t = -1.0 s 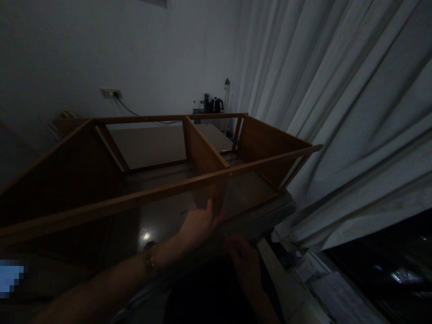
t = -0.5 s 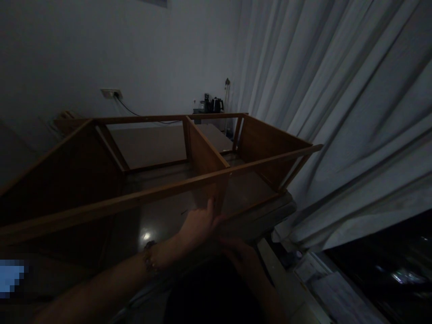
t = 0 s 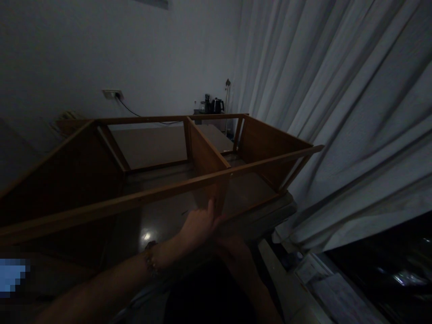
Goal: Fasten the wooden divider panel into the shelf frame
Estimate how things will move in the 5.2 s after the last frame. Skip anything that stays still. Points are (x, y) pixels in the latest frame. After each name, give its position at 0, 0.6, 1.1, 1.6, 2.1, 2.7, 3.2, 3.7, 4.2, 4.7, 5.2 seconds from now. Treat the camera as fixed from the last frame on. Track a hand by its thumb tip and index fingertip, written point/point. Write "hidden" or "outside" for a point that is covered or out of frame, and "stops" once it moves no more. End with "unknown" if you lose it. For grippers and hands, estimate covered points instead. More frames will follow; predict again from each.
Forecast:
right hand: (218, 250)/(215, 243) (234, 236)/(229, 234) (233, 247)/(229, 241) (231, 242)/(229, 245) (231, 242)/(227, 233) (226, 246)/(225, 245) (227, 248)/(223, 244) (235, 240)/(228, 234) (229, 247)/(227, 240) (231, 246)/(228, 236) (235, 239)/(230, 241)

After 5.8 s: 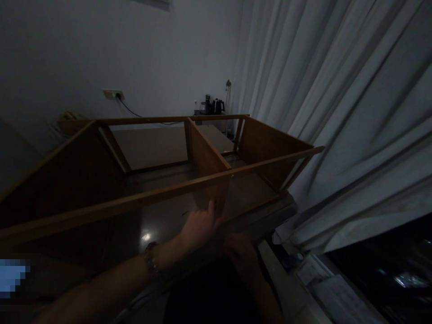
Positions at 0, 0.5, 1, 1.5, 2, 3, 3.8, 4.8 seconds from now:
right hand: (225, 250)/(223, 247) (226, 249)/(224, 243) (231, 243)/(226, 234) (236, 240)/(233, 233) (229, 244)/(226, 236) (228, 249)/(222, 241) (225, 249)/(222, 245) (228, 246)/(226, 240)

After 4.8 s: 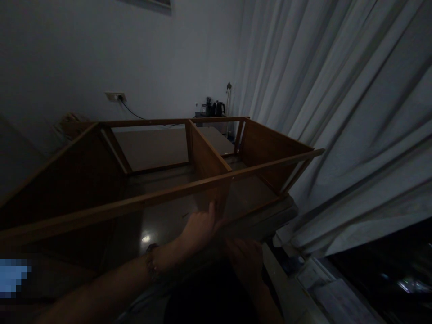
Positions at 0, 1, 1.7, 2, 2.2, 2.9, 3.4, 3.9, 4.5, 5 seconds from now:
right hand: (229, 249)/(226, 242) (233, 241)/(228, 254) (231, 241)/(232, 231) (232, 240)/(229, 239) (230, 244)/(229, 243) (236, 240)/(237, 232) (230, 250)/(228, 244) (228, 252)/(226, 249) (226, 245)/(223, 243) (224, 251)/(221, 245)

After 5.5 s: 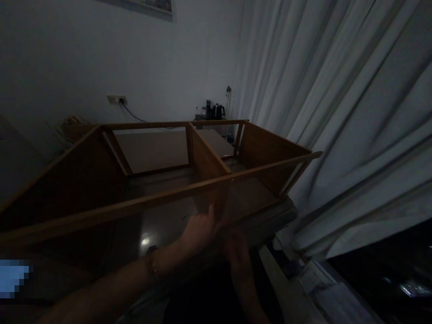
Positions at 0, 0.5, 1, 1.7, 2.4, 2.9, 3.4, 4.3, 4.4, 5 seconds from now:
right hand: (233, 241)/(231, 232) (228, 249)/(225, 250) (229, 241)/(220, 253) (223, 255)/(222, 249) (235, 242)/(233, 233) (231, 244)/(231, 239) (229, 246)/(224, 256) (229, 247)/(224, 255) (229, 247)/(225, 252) (229, 249)/(227, 240)

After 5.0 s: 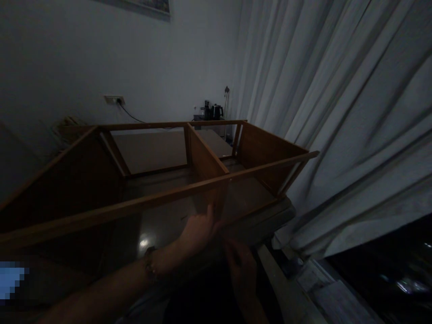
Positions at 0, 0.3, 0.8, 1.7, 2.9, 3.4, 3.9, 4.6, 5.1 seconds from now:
right hand: (227, 248)/(225, 240) (225, 251)/(218, 239) (225, 247)/(218, 241) (226, 247)/(226, 240) (227, 247)/(222, 249) (227, 246)/(230, 242) (228, 247)/(226, 239) (226, 248)/(217, 245) (223, 252)/(223, 239)

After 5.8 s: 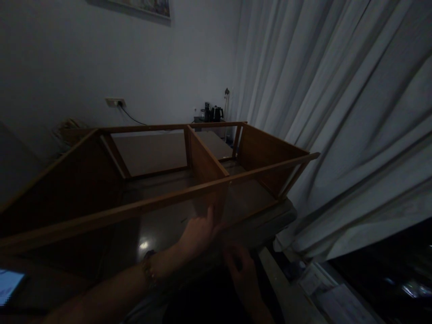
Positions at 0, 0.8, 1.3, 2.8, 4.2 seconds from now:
right hand: (227, 253)/(227, 246) (223, 253)/(222, 257) (228, 247)/(222, 253) (237, 247)/(227, 247) (230, 248)/(227, 247)

